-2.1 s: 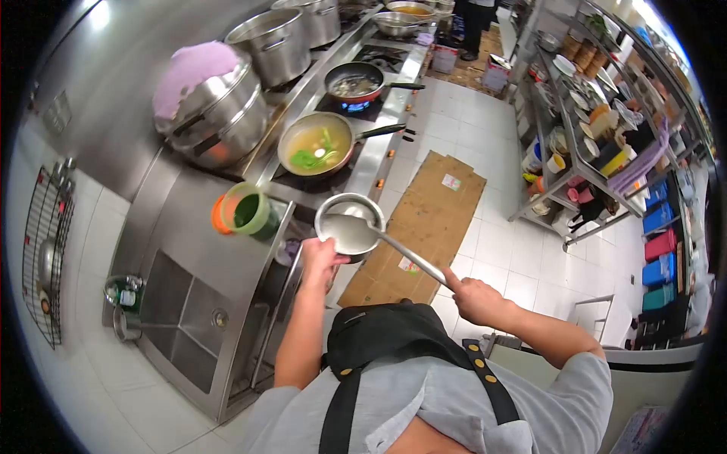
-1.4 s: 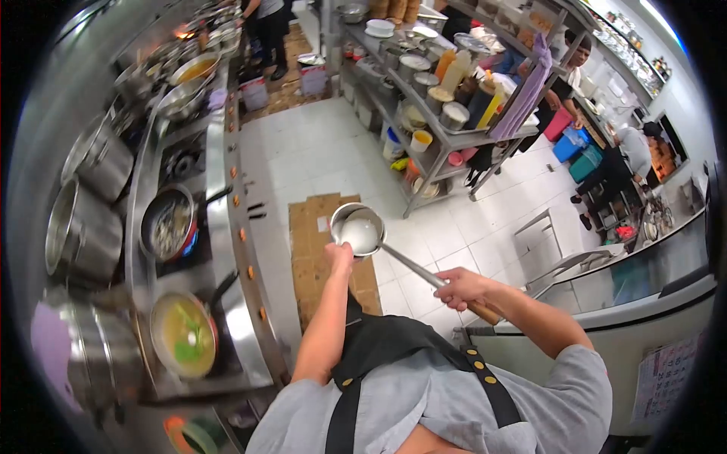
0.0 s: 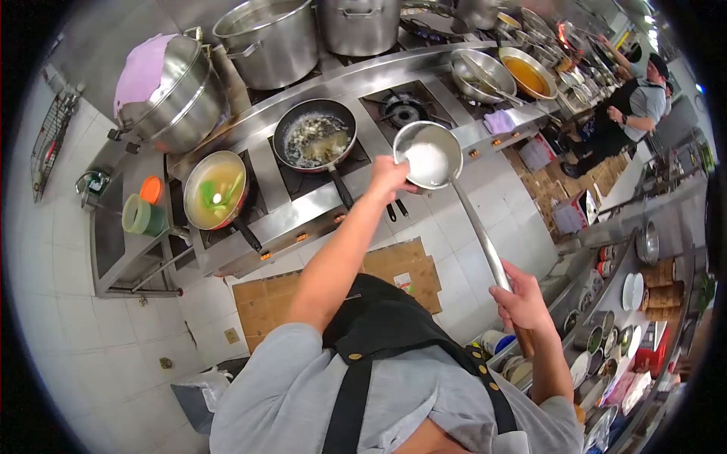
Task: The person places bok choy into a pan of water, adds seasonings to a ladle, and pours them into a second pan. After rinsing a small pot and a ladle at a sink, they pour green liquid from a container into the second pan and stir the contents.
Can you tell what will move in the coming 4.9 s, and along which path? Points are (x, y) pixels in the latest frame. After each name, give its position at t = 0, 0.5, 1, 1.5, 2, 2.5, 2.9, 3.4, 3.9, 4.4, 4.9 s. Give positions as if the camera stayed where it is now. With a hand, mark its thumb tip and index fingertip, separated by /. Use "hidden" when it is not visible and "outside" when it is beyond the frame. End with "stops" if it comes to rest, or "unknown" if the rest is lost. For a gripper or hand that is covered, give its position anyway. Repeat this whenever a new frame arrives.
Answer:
small steel pot: (426, 157) (328, 114) (307, 119) (311, 120) (303, 124) (304, 127) (297, 126) (301, 119) (301, 123) (290, 126) (294, 123)
long steel ladle with wooden grip: (477, 227) (373, 146) (367, 118) (364, 127) (357, 113) (354, 133) (353, 116) (347, 122) (349, 108) (359, 118) (357, 140)
left hand: (410, 160)/(411, 163) (314, 116)/(314, 121) (295, 128)/(296, 129) (300, 125)/(297, 129) (291, 135)/(293, 137) (291, 130)/(289, 135) (282, 126)/(281, 134) (294, 130)/(295, 133) (292, 133)/(294, 135) (274, 123)/(274, 130) (278, 117)/(278, 123)
right hand: (495, 288)/(491, 264) (403, 174)/(398, 156) (400, 143)/(386, 128) (395, 144)/(386, 134) (396, 141)/(386, 122) (384, 153)/(377, 143) (394, 142)/(383, 120) (371, 135)/(364, 136) (390, 135)/(378, 116) (383, 135)/(377, 120) (373, 158)/(370, 156)

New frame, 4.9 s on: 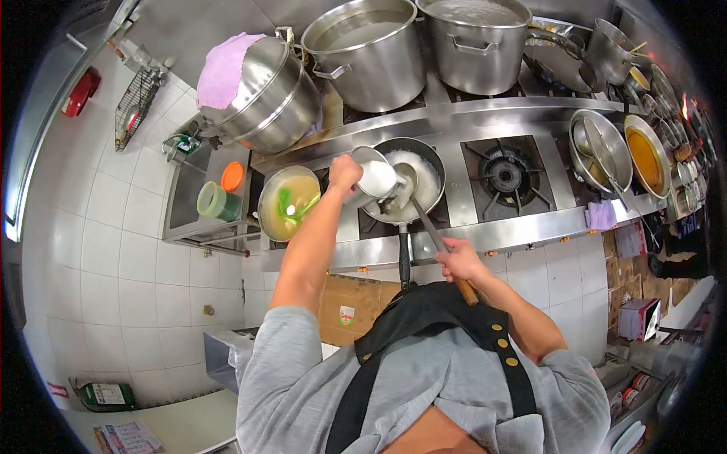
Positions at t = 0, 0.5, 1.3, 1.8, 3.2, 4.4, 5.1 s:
long steel ladle with wooden grip: (428, 225) (447, 202) (439, 209) (431, 225) (444, 203) (440, 211) (439, 203)
left hand: (354, 167)/(354, 172) (361, 162)/(360, 167) (351, 164)/(351, 170) (355, 159)/(354, 162) (357, 157)/(355, 156) (364, 151)/(362, 148) (351, 154)/(351, 151)
right hand: (437, 252)/(436, 247) (463, 241)/(463, 217) (457, 244)/(458, 219) (443, 246)/(439, 240) (463, 240)/(464, 216) (458, 246)/(457, 228) (462, 244)/(462, 219)

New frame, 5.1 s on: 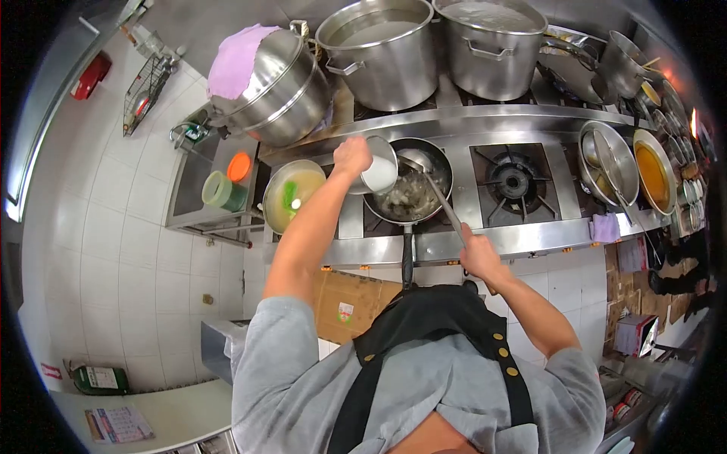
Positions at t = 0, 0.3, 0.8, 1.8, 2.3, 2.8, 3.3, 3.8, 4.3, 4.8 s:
small steel pot: (374, 166) (383, 165) (370, 166) (369, 167) (378, 165) (375, 166) (362, 164) (343, 156) (332, 294) (428, 433)
long steel ladle with wooden grip: (445, 205) (443, 219) (449, 221) (446, 219) (439, 227) (453, 205) (436, 225) (449, 204) (459, 205) (457, 206)
left hand: (361, 151)/(360, 148) (367, 150)/(367, 146) (350, 151)/(349, 160) (357, 152)/(355, 147) (363, 150)/(362, 146) (361, 150)/(360, 146) (342, 151)/(340, 158) (322, 167)/(323, 172) (339, 324)/(343, 322) (442, 434)/(443, 431)
right hand: (466, 248)/(467, 222) (457, 251)/(458, 229) (463, 257)/(466, 233) (460, 249)/(462, 221) (450, 253)/(444, 244) (472, 244)/(473, 219) (449, 261)/(447, 244) (469, 238)/(465, 218) (483, 226)/(468, 207) (492, 197)/(471, 185)

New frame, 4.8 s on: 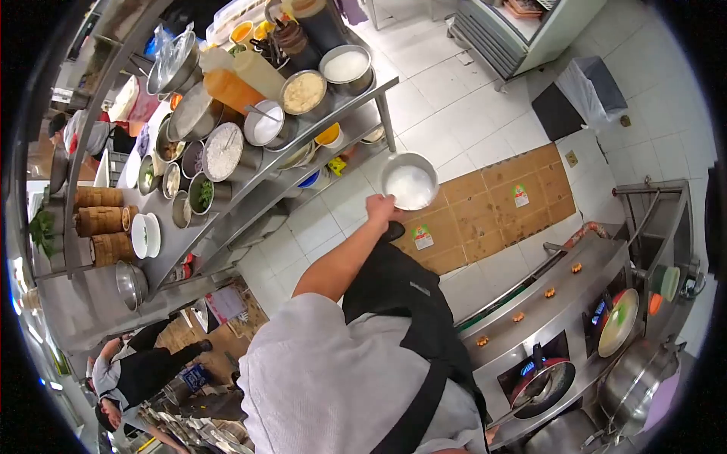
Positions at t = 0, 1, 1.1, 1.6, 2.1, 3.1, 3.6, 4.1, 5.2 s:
long steel ladle with wooden grip: (516, 416) (518, 412) (519, 413) (535, 402) (560, 400) (601, 406) (567, 412) (571, 419) (525, 402)
green plastic container: (666, 281) (666, 281) (666, 281) (666, 281) (666, 279) (621, 368) (565, 404) (569, 401) (617, 357)
left hand: (393, 191)/(395, 197) (387, 140)/(383, 148) (425, 170)/(423, 174) (657, 285)/(655, 278) (671, 279)/(667, 274) (634, 356)/(635, 356) (578, 400)/(576, 397) (583, 398)/(581, 393) (631, 340)/(627, 343)
right hand: (486, 426)/(503, 423) (484, 417)/(499, 423) (489, 418)/(502, 425) (529, 402)/(525, 399) (555, 384)/(552, 400) (585, 401)/(581, 409) (558, 407)/(556, 411) (566, 415)/(558, 415) (511, 388)/(512, 402)

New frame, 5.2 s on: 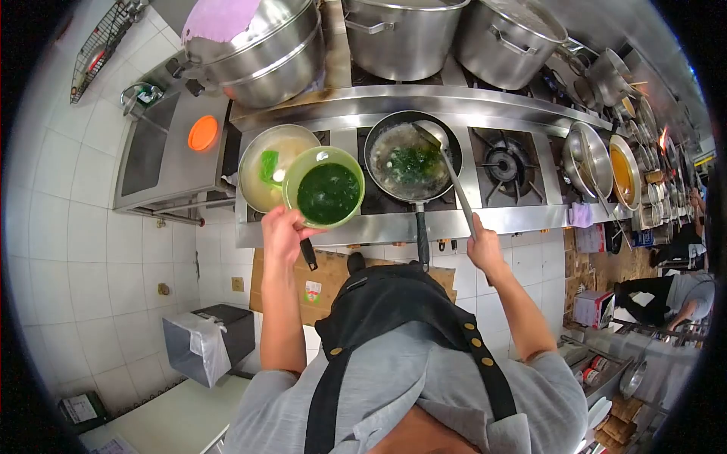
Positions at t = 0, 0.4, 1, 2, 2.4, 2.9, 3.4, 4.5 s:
long steel ladle with wooden grip: (459, 190) (432, 209) (468, 171) (463, 198) (440, 214) (472, 191) (438, 212) (452, 175)
green plastic container: (324, 187) (308, 221) (331, 220) (342, 223) (344, 224) (347, 223) (350, 220) (353, 218)
left hand: (298, 213)/(303, 206) (288, 244)/(289, 242) (310, 232)/(309, 235) (321, 236)/(318, 236) (324, 235)/(320, 235) (326, 233)/(324, 234) (328, 230)/(329, 230) (331, 228)/(331, 230)
right hand: (470, 237)/(475, 212) (443, 245)/(443, 234) (506, 205)/(495, 179) (479, 235)/(477, 217) (452, 263)/(454, 241) (494, 228)/(490, 201) (446, 243)/(445, 238) (482, 218)/(476, 189)

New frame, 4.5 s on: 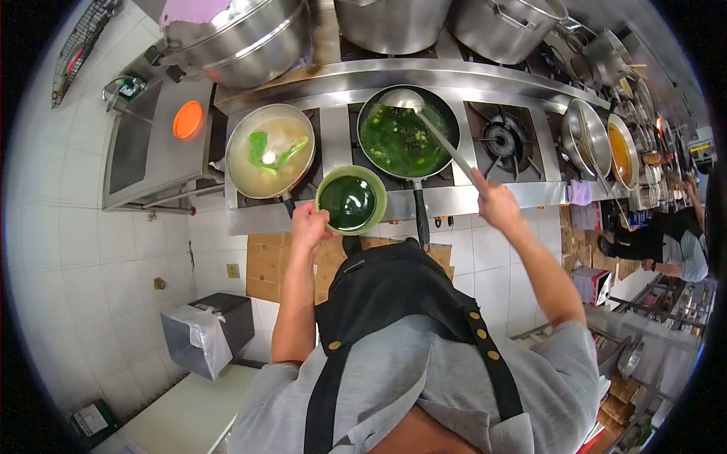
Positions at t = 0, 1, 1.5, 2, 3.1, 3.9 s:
long steel ladle with wooden grip: (451, 151) (456, 158) (448, 195) (451, 191) (422, 178) (409, 197)
green plastic container: (350, 200) (358, 166) (363, 129) (376, 118) (287, 80) (150, 153)
left hand: (326, 211)/(326, 212) (334, 150)/(329, 158) (347, 105)/(340, 112) (371, 94)/(365, 98) (252, 88)/(260, 93) (138, 160)/(142, 159)
right hand: (483, 196)/(476, 165) (473, 204)/(475, 181) (456, 244)/(459, 220) (457, 222)/(458, 211) (428, 221)/(425, 208) (429, 234)/(425, 234)

